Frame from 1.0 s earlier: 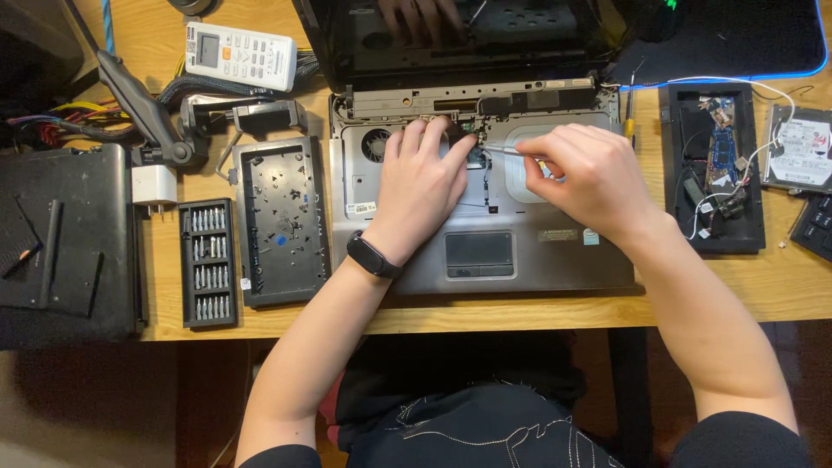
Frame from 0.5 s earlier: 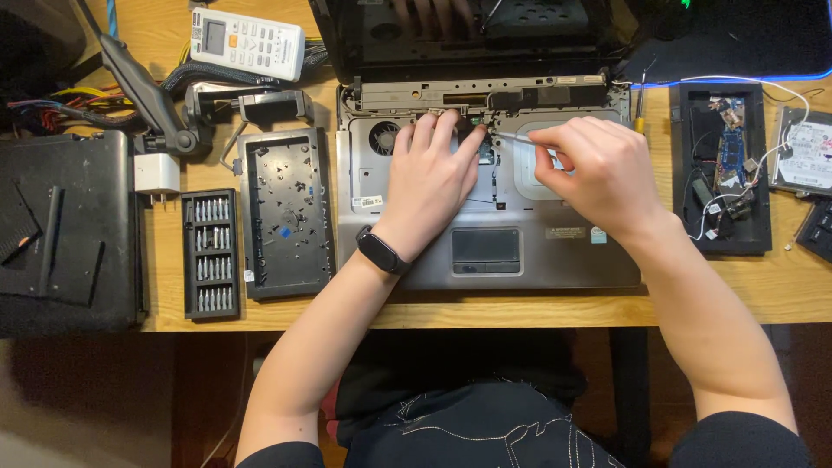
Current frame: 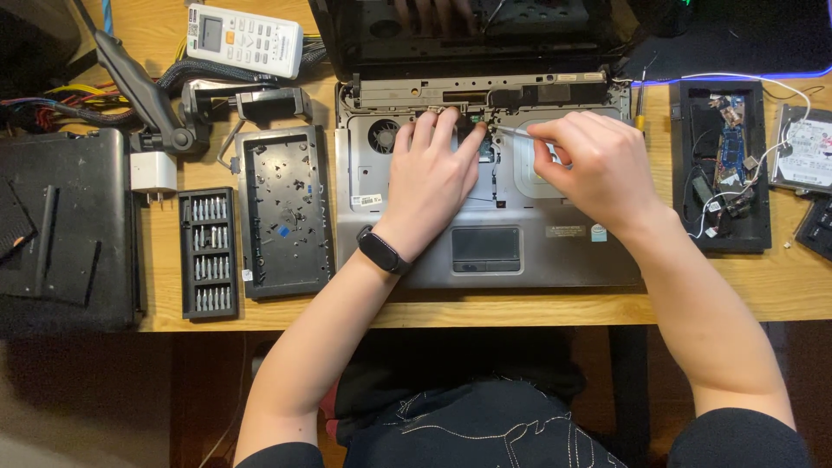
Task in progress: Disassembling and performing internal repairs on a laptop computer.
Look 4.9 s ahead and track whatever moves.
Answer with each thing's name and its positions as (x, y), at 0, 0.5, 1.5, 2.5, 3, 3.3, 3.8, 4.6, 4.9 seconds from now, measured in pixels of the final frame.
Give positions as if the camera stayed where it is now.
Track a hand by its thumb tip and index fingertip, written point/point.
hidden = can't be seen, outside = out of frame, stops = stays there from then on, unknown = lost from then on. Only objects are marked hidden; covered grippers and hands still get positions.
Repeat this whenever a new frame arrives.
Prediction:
silver precision screwdriver: (526, 134) (525, 137) (526, 128) (547, 116) (543, 109) (534, 94) (554, 103) (543, 104) (657, 116)
left hand: (473, 157)/(480, 123) (472, 158)/(477, 125) (470, 163)/(482, 130) (472, 162)/(475, 128) (470, 162)/(485, 127) (470, 166)/(486, 127) stops
right hand: (540, 143)/(537, 137) (537, 145)/(536, 138) (539, 139)/(536, 130) (534, 120)/(538, 110) (536, 116)/(537, 103) (506, 114)/(509, 104) (510, 99)/(508, 105) (505, 92)/(502, 116) (616, 90)/(613, 96)

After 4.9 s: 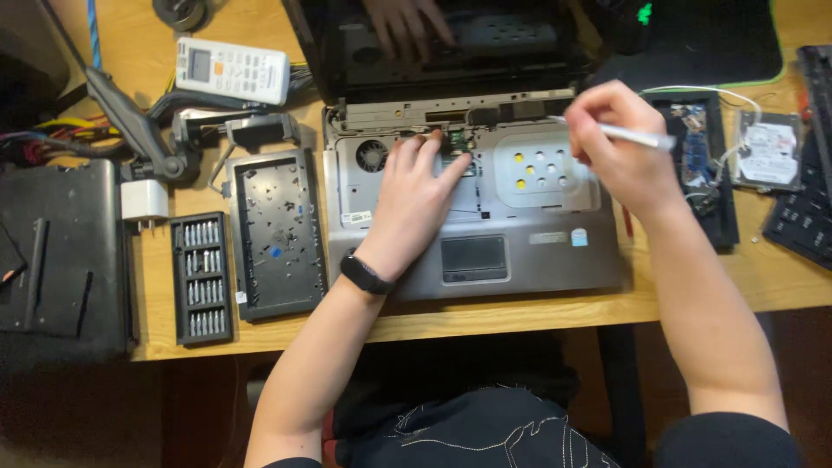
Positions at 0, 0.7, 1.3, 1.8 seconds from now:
silver precision screwdriver: (615, 133) (640, 203) (625, 206) (643, 204)
left hand: (444, 182)/(471, 151) (491, 301)/(501, 254) (479, 298)/(501, 266) (442, 300)/(445, 266)
right hand: (578, 112)/(577, 117) (625, 200)/(620, 179) (640, 197)/(622, 177) (546, 297)/(547, 265)

